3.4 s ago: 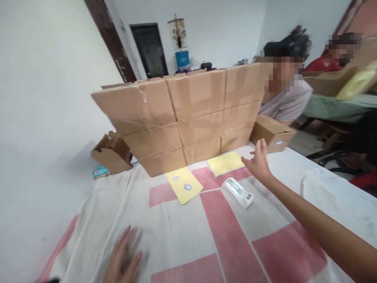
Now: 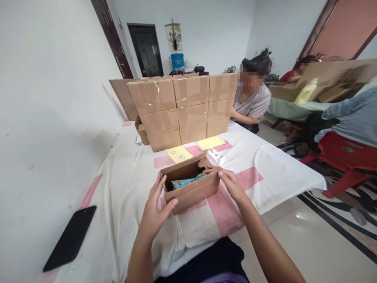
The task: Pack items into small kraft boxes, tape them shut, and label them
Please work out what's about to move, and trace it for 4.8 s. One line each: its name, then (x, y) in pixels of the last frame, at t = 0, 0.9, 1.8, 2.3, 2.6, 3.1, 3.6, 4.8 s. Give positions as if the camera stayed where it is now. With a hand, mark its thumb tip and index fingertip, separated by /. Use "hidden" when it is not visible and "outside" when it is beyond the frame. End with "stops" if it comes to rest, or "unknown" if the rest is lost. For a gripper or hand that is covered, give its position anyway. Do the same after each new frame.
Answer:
left hand: (173, 198)/(164, 176) (164, 187)/(155, 173) (192, 197)/(187, 182) stops
right hand: (218, 170)/(210, 171) (209, 171)/(204, 155) (217, 150)/(218, 150) (215, 152)/(216, 153) (220, 153)/(219, 156) (222, 156)/(223, 158) (222, 159)/(225, 160) (220, 158)/(228, 158)

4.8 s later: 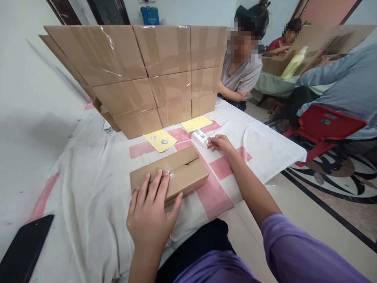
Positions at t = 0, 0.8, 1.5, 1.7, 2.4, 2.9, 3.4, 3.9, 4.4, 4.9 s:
small kraft box: (169, 175) (167, 174) (174, 178) (176, 184) (182, 187) (184, 187) (184, 186) (184, 187) (185, 185) (182, 187)
strip of clear tape: (207, 141) (205, 147) (184, 166) (178, 174) (172, 179) (172, 177) (173, 177) (174, 178) (176, 177) (175, 175)
left hand: (176, 192)/(168, 172) (179, 189)/(168, 172) (180, 206)/(170, 183) (178, 216)/(173, 188) (205, 222)/(179, 189) (205, 220)/(177, 189) (207, 219)/(177, 189) (206, 219)/(177, 189) (202, 216)/(178, 189) (186, 217)/(171, 187)
right hand: (208, 139)/(216, 139) (207, 143)/(214, 145) (190, 165)/(194, 166) (183, 175)/(188, 174) (181, 182)/(181, 177) (170, 177)/(179, 174) (174, 178)/(185, 179) (177, 176)/(193, 178) (184, 174)/(175, 176) (191, 176)/(182, 170)

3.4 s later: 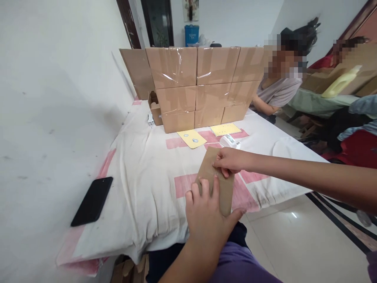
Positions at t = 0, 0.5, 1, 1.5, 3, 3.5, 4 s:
small kraft box: (214, 180) (215, 180) (215, 180) (213, 180) (200, 170) stops
strip of clear tape: (214, 167) (215, 168) (216, 168) (214, 168) (201, 167) stops
left hand: (241, 207)/(216, 177) (241, 206)/(216, 177) (237, 203)/(217, 177) (223, 200)/(212, 174) (156, 157)/(162, 155) (155, 126)/(152, 125) (154, 125)/(151, 126)
right hand: (213, 169)/(224, 170) (215, 168)/(231, 171) (223, 167)/(212, 168) (228, 170)/(217, 164) unknown

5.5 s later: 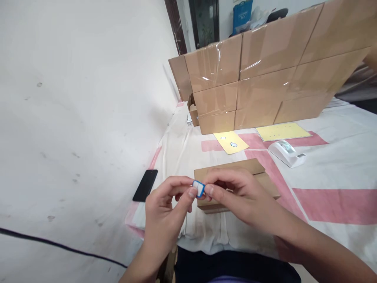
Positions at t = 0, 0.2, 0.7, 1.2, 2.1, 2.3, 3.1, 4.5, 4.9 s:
small kraft box: (236, 182) (236, 182) (236, 182) (236, 182) (236, 182) (236, 182) (236, 182) (213, 184) (213, 184)
blue-bordered white label: (199, 189) (200, 188) (196, 194) (191, 181) (179, 162) (182, 158) (199, 159) (255, 195) (254, 196)
blue-bordered label backing paper: (199, 189) (200, 188) (196, 194) (199, 181) (239, 138) (238, 139) (238, 142) stops
left hand: (194, 185)/(194, 183) (195, 190)/(196, 186) (188, 198)/(195, 196) (184, 178)/(188, 186) (181, 156)/(178, 161) (184, 154)/(182, 159) (198, 157)/(196, 162) (209, 200)/(220, 177) (209, 200)/(220, 177)
right hand: (203, 186)/(202, 200) (203, 186)/(204, 200) (199, 196)/(200, 207) (205, 183)/(205, 192) (239, 137)/(241, 142) (238, 140)/(238, 143) (197, 162)/(194, 160) (256, 197)/(256, 195) (254, 198)/(256, 198)

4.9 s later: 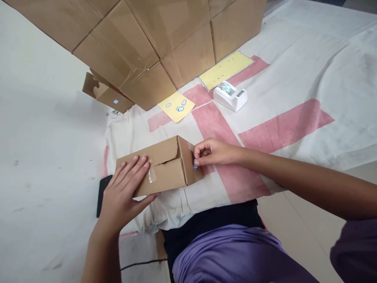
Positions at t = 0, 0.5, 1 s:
right hand: (194, 166)/(199, 164) (193, 166)/(198, 165) (192, 163)/(185, 139)

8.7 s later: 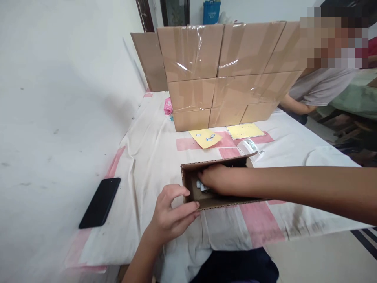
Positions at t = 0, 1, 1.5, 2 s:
small kraft box: (218, 185) (215, 182) (215, 178) (213, 177)
left hand: (192, 207)/(196, 206) (186, 176)/(181, 156) (223, 188)/(219, 166) (221, 188)/(218, 167)
right hand: (197, 185)/(197, 180) (246, 175)/(253, 152) (249, 177)/(241, 165) (253, 145)/(255, 146)

